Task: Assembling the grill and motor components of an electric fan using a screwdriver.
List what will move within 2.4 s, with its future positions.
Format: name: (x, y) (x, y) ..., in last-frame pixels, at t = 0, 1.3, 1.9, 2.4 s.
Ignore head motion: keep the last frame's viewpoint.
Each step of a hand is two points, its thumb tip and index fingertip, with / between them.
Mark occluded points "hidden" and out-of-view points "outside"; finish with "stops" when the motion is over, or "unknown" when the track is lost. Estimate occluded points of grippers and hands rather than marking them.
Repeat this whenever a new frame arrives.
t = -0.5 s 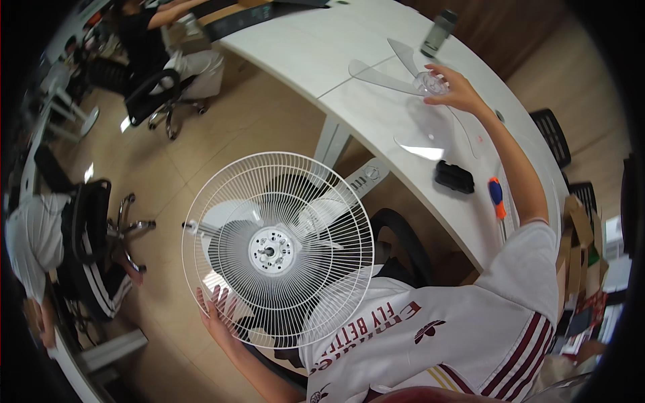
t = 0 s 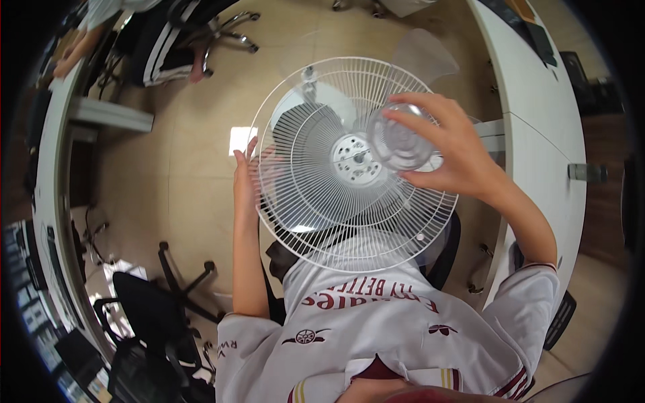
transparent plastic fan blade: (401, 137) (364, 152) (390, 161) (409, 154)
white fan motor body with rear grill: (357, 159) (354, 166) (393, 174) (412, 175)
small white blade locking nut: hidden hidden (468, 361) (454, 343)
left hand: (237, 149)/(256, 140) (226, 155)/(247, 141) (369, 163)/(386, 132) (398, 168)/(412, 144)
right hand: (414, 169)/(392, 114) (370, 183)/(349, 137) (381, 182)/(406, 134) (486, 362)/(489, 352)

